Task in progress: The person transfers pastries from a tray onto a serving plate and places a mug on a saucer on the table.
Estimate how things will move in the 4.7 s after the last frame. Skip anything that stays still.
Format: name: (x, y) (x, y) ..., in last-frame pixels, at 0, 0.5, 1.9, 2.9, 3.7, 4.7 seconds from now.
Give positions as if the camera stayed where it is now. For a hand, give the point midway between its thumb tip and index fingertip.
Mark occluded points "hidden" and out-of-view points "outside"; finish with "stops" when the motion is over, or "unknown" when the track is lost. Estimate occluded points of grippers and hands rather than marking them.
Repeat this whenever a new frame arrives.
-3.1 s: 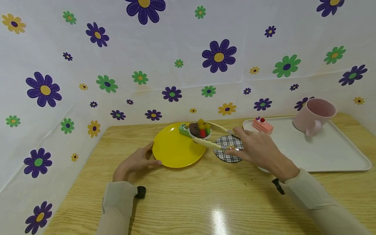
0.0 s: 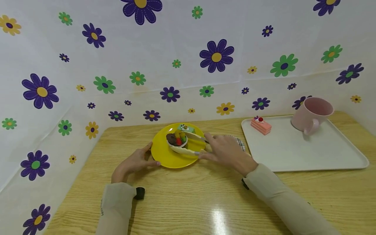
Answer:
cream and metal tongs: (202, 147) (197, 144) (200, 141) (215, 141) (228, 141) (243, 144)
right hand: (202, 147) (198, 145) (202, 143) (217, 145) (229, 145) (245, 148)

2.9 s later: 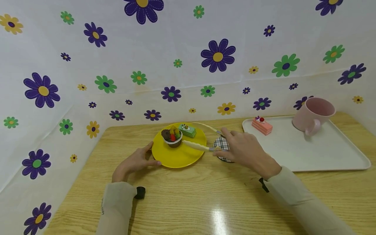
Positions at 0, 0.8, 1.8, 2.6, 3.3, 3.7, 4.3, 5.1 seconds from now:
cream and metal tongs: (216, 141) (229, 141) (244, 144) (256, 142) (264, 143) (267, 143) (277, 142) (285, 139)
right hand: (218, 145) (230, 145) (246, 148) (255, 144) (263, 145) (267, 147) (277, 146) (284, 142)

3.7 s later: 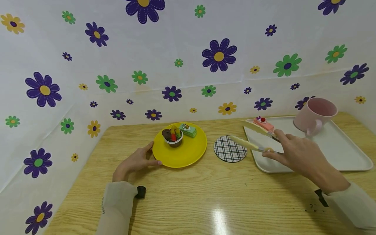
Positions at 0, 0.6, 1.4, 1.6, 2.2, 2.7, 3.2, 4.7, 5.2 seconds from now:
pink cake slice with cherry: (264, 125) (264, 125) (264, 125) (264, 125) (264, 125) (264, 125) (264, 125) (260, 122) (256, 122)
cream and metal tongs: (268, 144) (278, 143) (287, 139) (289, 139) (292, 138) stops
right hand: (268, 147) (278, 147) (286, 142) (286, 141) (291, 143) (293, 143) (294, 145) (295, 144) (291, 144)

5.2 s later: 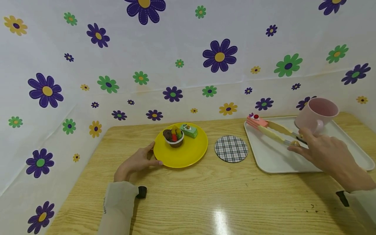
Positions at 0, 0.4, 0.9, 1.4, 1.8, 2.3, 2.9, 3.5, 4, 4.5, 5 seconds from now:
pink cake slice with cherry: (257, 122) (254, 122) (249, 122) (244, 122) (240, 122) (235, 123) (229, 124) (222, 129) (215, 131) (209, 134) (206, 138)
cream and metal tongs: (293, 140) (291, 139) (287, 139) (282, 139) (279, 139) (275, 139) (269, 141) (261, 144) (255, 145) (250, 147) (245, 148)
right hand: (292, 144) (290, 143) (285, 143) (282, 144) (279, 144) (274, 144) (268, 144) (260, 146) (254, 147) (249, 149) (244, 151)

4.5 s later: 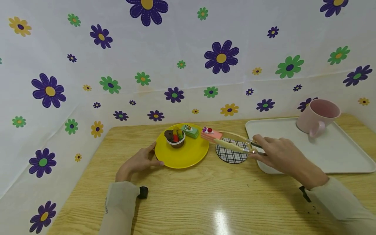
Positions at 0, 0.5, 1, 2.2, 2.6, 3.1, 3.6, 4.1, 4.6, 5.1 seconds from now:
pink cake slice with cherry: (211, 135) (207, 139) (204, 142) (192, 148) stops
cream and metal tongs: (251, 148) (247, 149) (243, 150) (229, 146) (226, 146) (233, 146) (245, 146) (255, 149) (264, 151) (274, 152)
right hand: (250, 150) (246, 152) (243, 152) (230, 148) (226, 147) (234, 147) (245, 147) (253, 150) (262, 152) (272, 153)

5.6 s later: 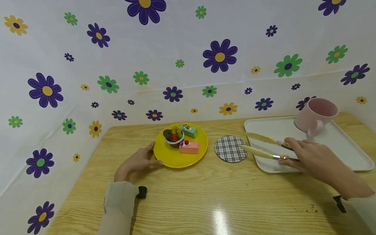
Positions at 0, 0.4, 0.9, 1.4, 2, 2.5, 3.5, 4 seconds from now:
cream and metal tongs: (281, 151) (289, 152) (299, 154) (310, 158) (320, 163) (328, 165) (344, 173) (348, 175)
right hand: (280, 154) (288, 155) (297, 158) (308, 162) (317, 165) (331, 166) (341, 176) (349, 182)

